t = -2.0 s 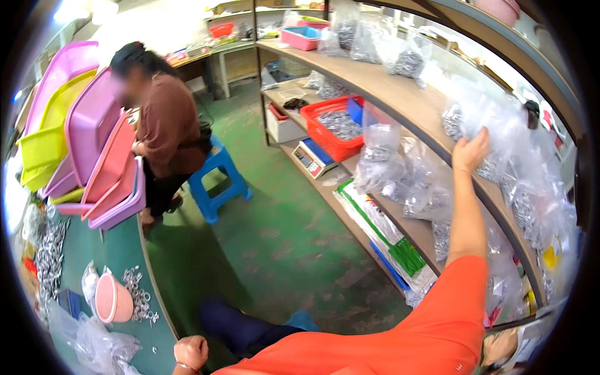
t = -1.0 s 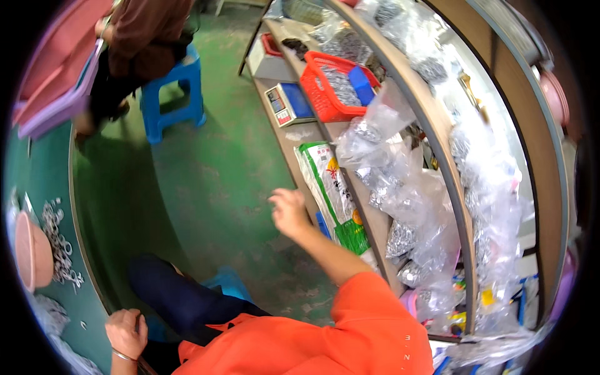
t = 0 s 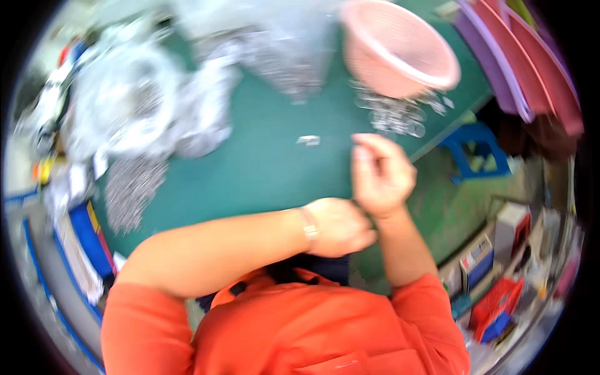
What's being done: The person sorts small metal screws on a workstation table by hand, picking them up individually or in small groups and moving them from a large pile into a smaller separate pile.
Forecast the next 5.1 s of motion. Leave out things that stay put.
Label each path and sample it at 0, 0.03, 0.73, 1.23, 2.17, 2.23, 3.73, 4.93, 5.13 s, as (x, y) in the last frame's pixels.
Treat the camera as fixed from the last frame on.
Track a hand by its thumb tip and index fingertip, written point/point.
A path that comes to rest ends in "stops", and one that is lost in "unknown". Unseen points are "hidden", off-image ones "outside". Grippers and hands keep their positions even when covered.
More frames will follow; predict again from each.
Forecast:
left hand: (351, 243)/(350, 239) (357, 241)/(355, 237) (141, 243)/(136, 233) (160, 245)/(148, 229) (159, 242)/(135, 218) (155, 241)/(129, 218) (154, 234)/(133, 211) (149, 230)/(137, 213) (150, 230)/(139, 212)
right hand: (357, 147)/(357, 135) (363, 145)/(362, 133) (239, 200)/(221, 197) (169, 228)/(153, 230) (170, 217)/(149, 219) (169, 211)/(145, 212) (169, 219)/(141, 219) (172, 207)/(148, 206) (176, 204)/(150, 202)

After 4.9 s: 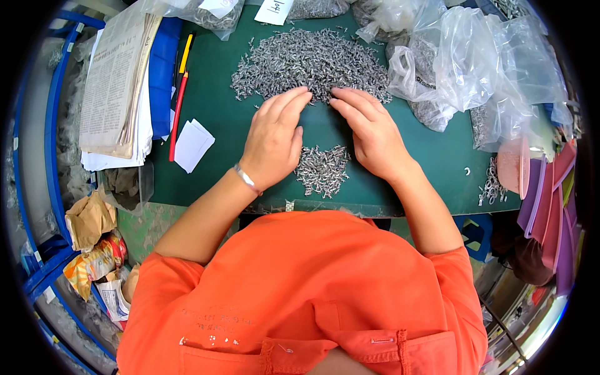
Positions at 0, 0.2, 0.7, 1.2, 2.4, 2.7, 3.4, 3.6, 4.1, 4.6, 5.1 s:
left hand: (297, 126)/(314, 102) (298, 128)/(316, 104) (289, 129)/(304, 98) (294, 139)/(303, 117) (298, 122)/(315, 91) (300, 121)/(317, 91) (289, 131)/(315, 99) (301, 139)/(322, 108) (292, 129)/(304, 108) (283, 131)/(292, 91) (277, 120)/(288, 88)
right hand: (354, 128)/(334, 107) (362, 130)/(343, 108) (374, 138)/(358, 113) (368, 141)/(355, 124) (360, 124)/(341, 103) (364, 122)/(345, 101) (357, 131)/(336, 113) (356, 135)/(338, 115) (350, 134)/(330, 117) (346, 125)/(326, 100) (339, 125)/(313, 105)

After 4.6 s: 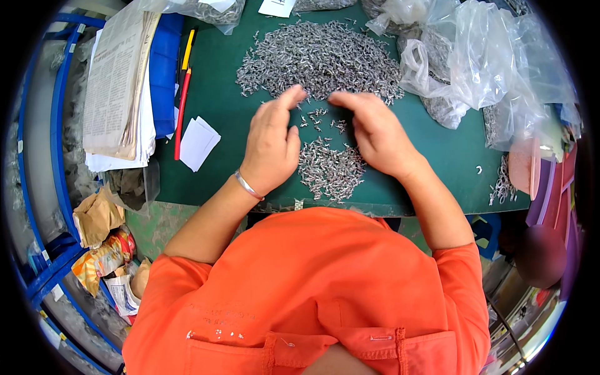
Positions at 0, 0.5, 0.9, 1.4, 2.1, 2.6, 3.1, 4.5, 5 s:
left hand: (291, 127)/(299, 86) (285, 116)/(295, 83) (287, 122)/(290, 85) (296, 132)/(304, 106) (314, 122)/(324, 96) (303, 122)/(310, 102) (293, 113)/(307, 97) (299, 128)/(303, 97) (309, 124)/(315, 102)
right hand: (357, 121)/(336, 95) (349, 121)/(322, 100) (370, 121)/(349, 97) (351, 127)/(339, 101) (344, 125)/(334, 102) (377, 112)/(372, 91) (353, 129)/(328, 112) (351, 114)/(338, 89) (340, 117)/(342, 85)

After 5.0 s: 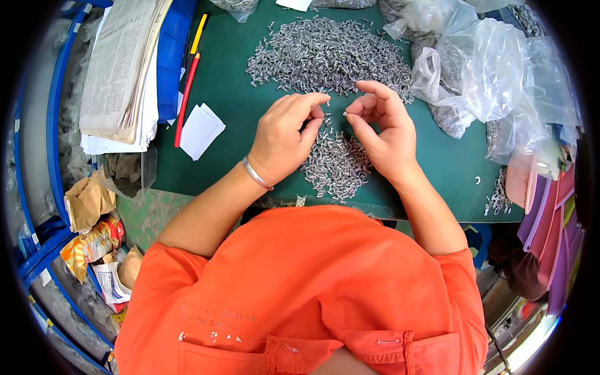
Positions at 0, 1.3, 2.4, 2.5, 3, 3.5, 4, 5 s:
small metal screw: hidden (326, 122) (310, 119) (303, 113) hidden hidden hidden hidden
left hand: (316, 121)/(326, 99) (321, 128)/(323, 117) (306, 122)/(304, 116) (298, 117)/(295, 112) (296, 124)/(299, 121) (312, 122)/(315, 117) (310, 117)/(312, 112) (321, 128)/(321, 127)
right hand: (349, 116)/(354, 85) (367, 113)/(367, 90) (337, 109)/(337, 94) (333, 108)/(331, 92) (336, 109)/(332, 92) (359, 127)/(355, 113) (341, 125)/(335, 111) (362, 119)/(362, 99)

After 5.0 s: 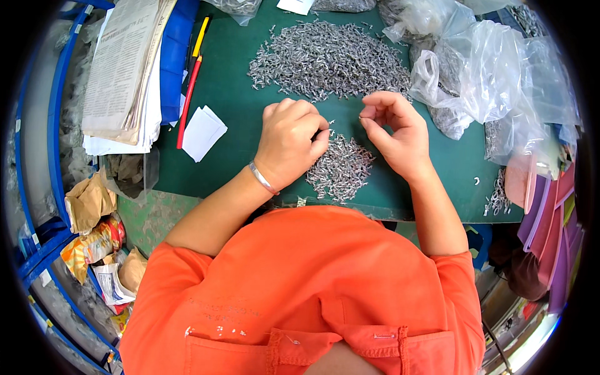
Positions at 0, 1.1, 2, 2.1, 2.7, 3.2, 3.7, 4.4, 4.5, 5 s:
left hand: (321, 130)/(321, 129) (305, 117)/(307, 102) (306, 117)/(309, 112) (305, 117)/(308, 111) (318, 125)/(323, 112) (315, 117)/(320, 111) (303, 108)/(312, 93) (313, 142)/(323, 140) (300, 119)/(309, 112) (291, 111)/(304, 85)
right hand: (362, 121)/(362, 101) (368, 124)/(368, 118) (358, 119)/(351, 105) (358, 119)/(351, 105) (341, 126)/(336, 119) (353, 123)/(345, 116) (362, 120)/(343, 100) (358, 142)/(339, 133) (349, 129)/(330, 115) (342, 120)/(316, 101)

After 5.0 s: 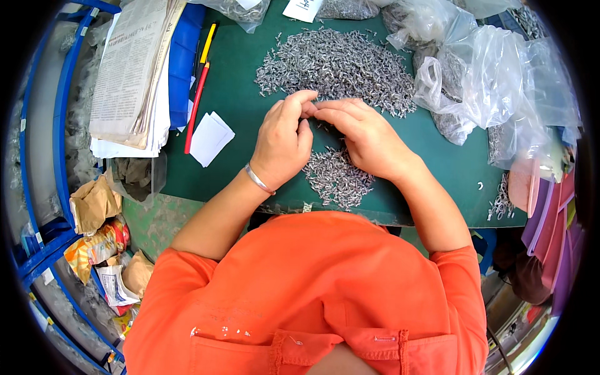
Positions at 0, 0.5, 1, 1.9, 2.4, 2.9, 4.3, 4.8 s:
left hand: (298, 118)/(310, 92) (316, 124)/(326, 101) (316, 133)/(326, 104) (300, 112)/(309, 89) (312, 119)/(320, 99) (315, 128)/(315, 120) (308, 132)/(322, 122) (306, 124)/(315, 87)
right hand: (348, 127)/(322, 109) (343, 133)/(333, 102) (344, 137)/(332, 118) (367, 124)/(353, 97) (365, 120)/(361, 103) (356, 131)/(352, 125) (355, 141)/(337, 137) (365, 126)/(343, 106)

